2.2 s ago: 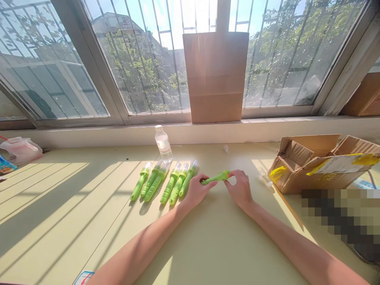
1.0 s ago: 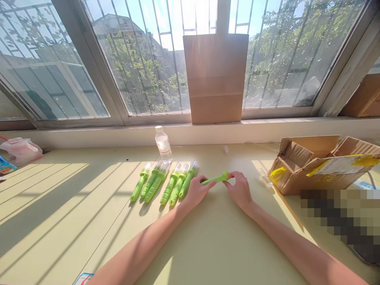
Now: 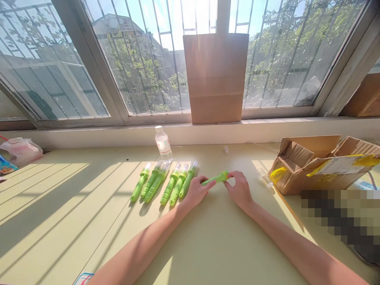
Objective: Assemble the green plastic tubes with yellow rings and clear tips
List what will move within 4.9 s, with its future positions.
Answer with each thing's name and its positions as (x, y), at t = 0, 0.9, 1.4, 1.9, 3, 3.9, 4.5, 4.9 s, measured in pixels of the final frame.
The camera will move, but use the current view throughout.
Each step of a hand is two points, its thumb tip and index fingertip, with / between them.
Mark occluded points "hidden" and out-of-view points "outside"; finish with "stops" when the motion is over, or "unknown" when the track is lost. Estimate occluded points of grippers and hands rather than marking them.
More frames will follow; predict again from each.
right hand: (227, 179)/(228, 178) (226, 179)/(228, 178) (227, 180)/(227, 178) (227, 180)/(227, 178) (227, 180)/(226, 178) (225, 178)/(226, 179) (227, 178)/(228, 172) (224, 167)/(226, 161)

